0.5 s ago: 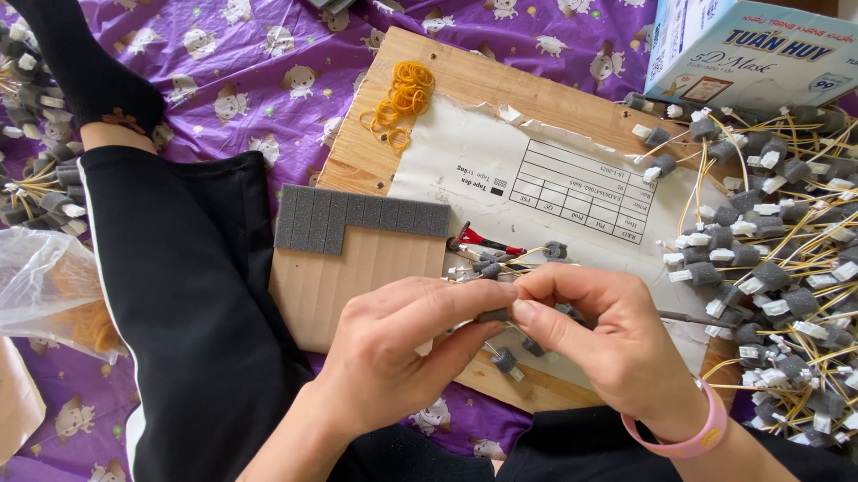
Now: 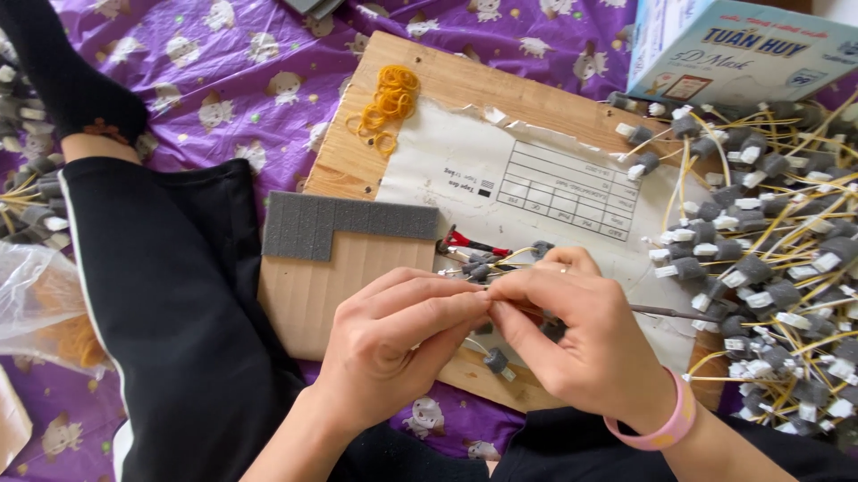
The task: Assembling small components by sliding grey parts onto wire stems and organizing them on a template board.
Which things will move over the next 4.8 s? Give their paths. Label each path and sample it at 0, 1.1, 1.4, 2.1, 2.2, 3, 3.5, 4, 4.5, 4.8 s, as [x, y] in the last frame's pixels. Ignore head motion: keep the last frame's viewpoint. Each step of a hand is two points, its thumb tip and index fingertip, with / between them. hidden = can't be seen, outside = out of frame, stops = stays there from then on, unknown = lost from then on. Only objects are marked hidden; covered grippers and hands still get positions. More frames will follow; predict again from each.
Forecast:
yellow wire with white connectors and grey foam sleeve: [487, 303] [716, 110] hidden hidden hidden hidden hidden hidden hidden hidden
small grey foam strip: [322, 246] [322, 246] [315, 252] hidden hidden [331, 270] [424, 293] [475, 258] stops
left hand: [480, 315]/[485, 303] [320, 233]/[326, 224] [338, 260]/[317, 240] [321, 253]/[320, 235] [316, 249]/[318, 233] [322, 264]/[355, 261] [418, 254]/[451, 288] [479, 264]/[486, 278] [476, 262]/[485, 277] [487, 249]/[490, 271]
right hand: [493, 309]/[485, 310] [702, 98]/[695, 104] unknown

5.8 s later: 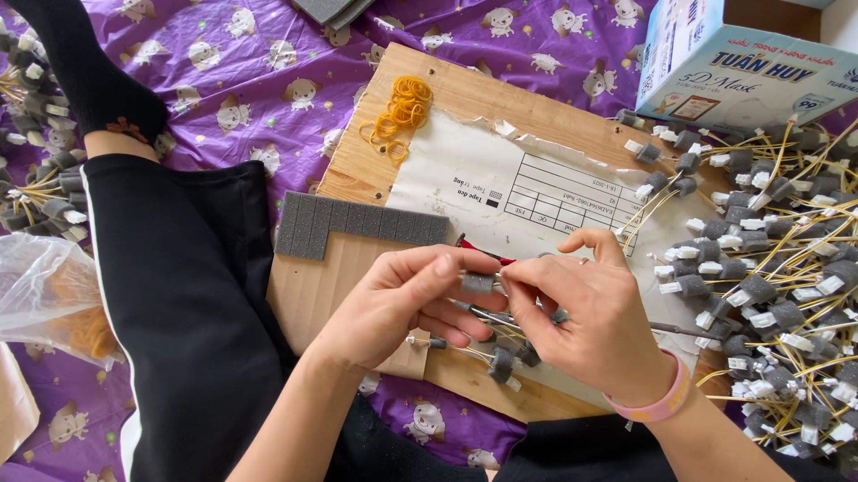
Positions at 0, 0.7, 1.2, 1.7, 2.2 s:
small grey foam strip: [479, 283] [470, 279] [487, 284] [484, 296] [576, 339]
thin yellow wire with white connectors: [496, 283] [447, 285] [465, 286] [467, 299] [561, 333]
left hand: [455, 264]/[497, 267] [421, 236]/[454, 232] [474, 305]/[479, 256] [498, 320]/[487, 260] [497, 309]/[504, 310]
right hand: [511, 279]/[506, 284] [502, 294]/[491, 299] [511, 287]/[512, 298] [513, 296]/[511, 308] [621, 203]/[605, 206]

